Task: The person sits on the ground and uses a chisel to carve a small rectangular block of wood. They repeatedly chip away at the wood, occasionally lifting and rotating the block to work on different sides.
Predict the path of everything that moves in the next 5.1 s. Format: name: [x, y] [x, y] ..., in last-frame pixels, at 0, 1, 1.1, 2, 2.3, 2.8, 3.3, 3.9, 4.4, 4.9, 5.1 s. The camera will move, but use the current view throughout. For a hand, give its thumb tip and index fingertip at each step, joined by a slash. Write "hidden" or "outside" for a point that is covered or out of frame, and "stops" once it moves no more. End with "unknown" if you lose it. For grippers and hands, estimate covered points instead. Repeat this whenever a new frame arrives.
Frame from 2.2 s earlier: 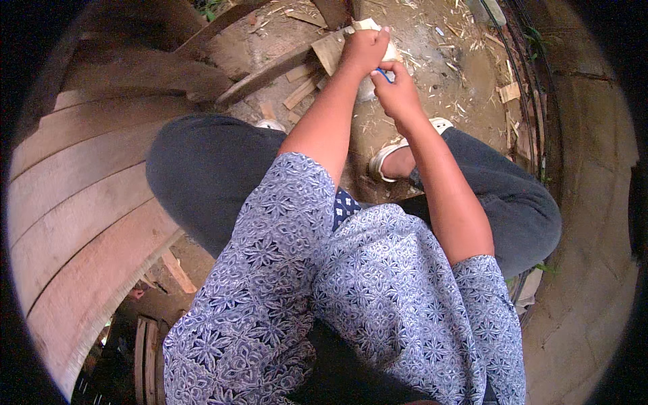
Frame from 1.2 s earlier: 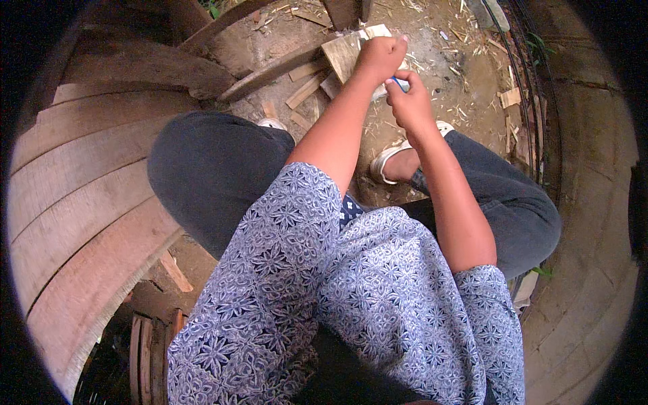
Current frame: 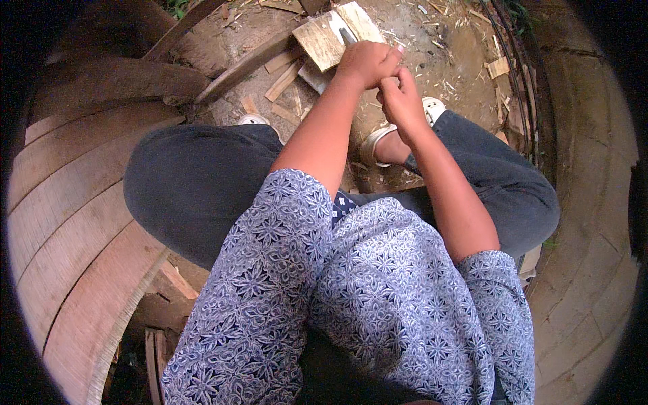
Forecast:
blue-handled chisel: [378, 67] [377, 64] [375, 60] [374, 55] [371, 46] [378, 54] [365, 40] [374, 50] [364, 41] [384, 55] [376, 44]
left hand: [403, 51]/[385, 62] [402, 43]/[386, 57] [396, 37]/[381, 52] [390, 29]/[375, 48] [385, 20]/[376, 38] [392, 27]/[380, 47] [376, 11]/[368, 30] [388, 23]/[378, 40] [376, 12]/[368, 30] [398, 28]/[388, 46] [387, 17]/[380, 37]
right hand: [383, 79]/[384, 75] [383, 72]/[386, 69] [378, 66]/[382, 65] [375, 65]/[375, 60] [372, 52]/[372, 46] [379, 64]/[376, 60] [362, 43]/[365, 38] [377, 55]/[376, 50] [363, 43]/[366, 38] [386, 61]/[386, 57] [377, 49]/[376, 46]

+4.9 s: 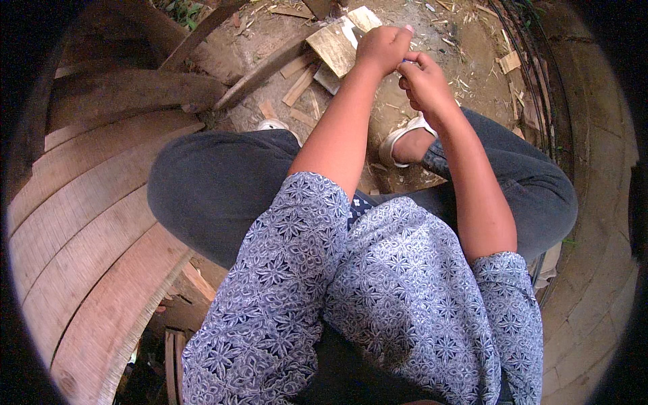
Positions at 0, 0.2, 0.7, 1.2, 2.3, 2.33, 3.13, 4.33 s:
blue-handled chisel: [396, 57] [388, 46] [383, 42] [398, 45] [385, 54] [385, 54] [376, 41] [381, 48]
left hand: [408, 29]/[399, 47] [396, 19]/[391, 38] [387, 11]/[383, 28] [328, 40]/[314, 51] [306, 34]/[305, 34] [305, 35]/[303, 35] [372, 20]/[379, 42] [380, 24]/[381, 43]
right hand: [398, 63]/[398, 59] [388, 51]/[388, 48] [385, 49]/[385, 44] [412, 56]/[408, 50] [396, 64]/[396, 59] [396, 64]/[396, 59] [384, 49]/[382, 47] [390, 52]/[385, 51]

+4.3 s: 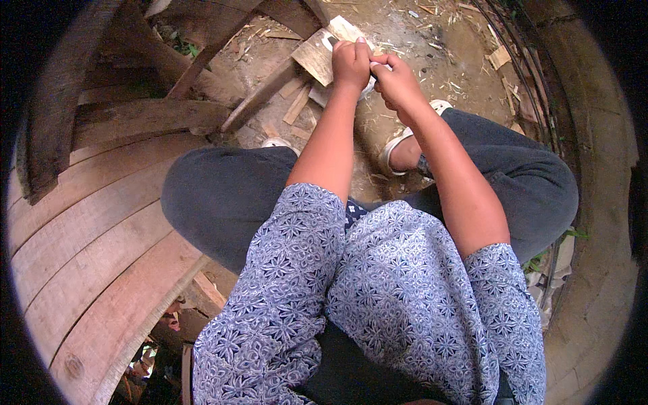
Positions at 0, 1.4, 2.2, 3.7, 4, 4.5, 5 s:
blue-handled chisel: [366, 62] [369, 60] [370, 63] [358, 63] [362, 69] [357, 63] [368, 75]
left hand: [362, 39]/[366, 57] [366, 38]/[370, 56] [370, 39]/[372, 57] [357, 40]/[359, 57] [363, 44]/[364, 61] [356, 40]/[358, 58] [367, 51]/[368, 68]
right hand: [373, 64]/[370, 64] [374, 62]/[374, 61] [376, 63]/[376, 63] [365, 68]/[365, 68] [369, 71]/[368, 71] [363, 69]/[363, 67] [375, 80]/[374, 79]

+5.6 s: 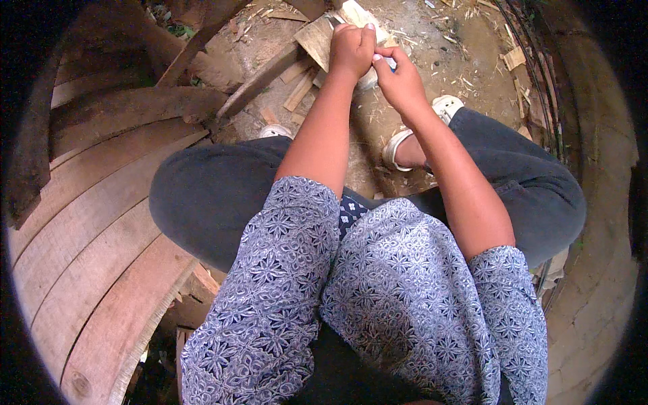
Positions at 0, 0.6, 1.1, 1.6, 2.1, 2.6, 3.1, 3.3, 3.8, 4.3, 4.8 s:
blue-handled chisel: [370, 52] [376, 59] [380, 62] [376, 64] [378, 61] [369, 49] [371, 57] [369, 51] [375, 58] [384, 67] [376, 47]
left hand: [372, 27]/[370, 44] [378, 34]/[378, 53] [382, 35]/[380, 53] [377, 37]/[376, 55] [378, 35]/[376, 53] [370, 25]/[370, 44] [371, 30]/[372, 47] [370, 29]/[370, 45] [377, 33]/[379, 51] [387, 40]/[384, 58] [378, 25]/[377, 40]
right hand: [378, 58]/[377, 55] [384, 66]/[383, 63] [386, 67]/[386, 65] [382, 67]/[384, 62] [383, 66]/[382, 64] [374, 56]/[375, 53] [376, 60]/[378, 58] [373, 57]/[375, 54] [380, 61]/[383, 60] [390, 72]/[390, 69] [381, 54]/[381, 53]

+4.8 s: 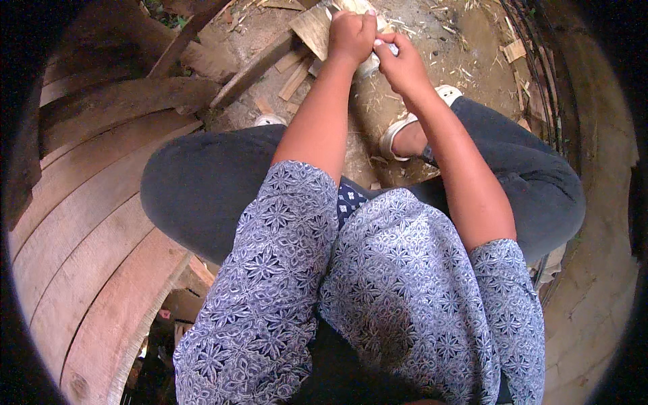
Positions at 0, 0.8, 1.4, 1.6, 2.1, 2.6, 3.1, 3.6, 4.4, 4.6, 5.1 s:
blue-handled chisel: [371, 38] [368, 38] [368, 49] [365, 44] [369, 56] [365, 48] [361, 41] [368, 55] [369, 61] stops
left hand: [373, 16]/[371, 32] [370, 15]/[371, 30] [372, 24]/[370, 42] [366, 18]/[365, 34] [372, 28]/[369, 45] [371, 22]/[364, 38] [365, 17]/[360, 32] [380, 25]/[365, 43] [379, 33]/[369, 49] [379, 34]/[368, 48] [385, 39]/[370, 53]
right hand: [376, 45]/[376, 44] [376, 45]/[376, 46] [375, 56]/[375, 55] [370, 48]/[371, 46] [370, 66]/[375, 56] [365, 56]/[370, 49] [362, 50]/[367, 44] [366, 63]/[372, 56] [369, 71]/[375, 63] [368, 70]/[374, 63] [370, 76]/[376, 71]

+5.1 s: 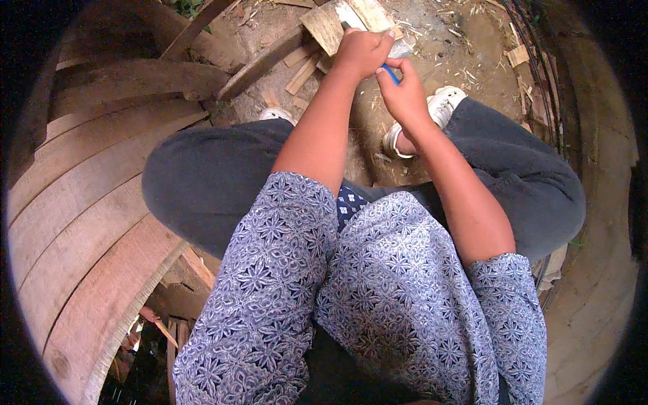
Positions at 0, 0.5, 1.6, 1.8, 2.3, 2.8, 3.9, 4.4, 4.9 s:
blue-handled chisel: [379, 60] [377, 47] [375, 47] [377, 47] [372, 42] [394, 61] [383, 46] [378, 38] [383, 49]
left hand: [393, 36]/[378, 49] [390, 23]/[376, 38] [388, 25]/[378, 40] [388, 24]/[378, 38] [382, 19]/[372, 34] [409, 40]/[395, 52] [394, 24]/[383, 38] [388, 14]/[376, 31] [391, 25]/[382, 39]
right hand: [378, 70]/[384, 66] [376, 57]/[381, 52] [376, 57]/[381, 53] [378, 56]/[383, 51] [370, 50]/[377, 46] [396, 72]/[400, 69] [384, 57]/[389, 53] [380, 48]/[385, 45] [383, 57]/[388, 51]

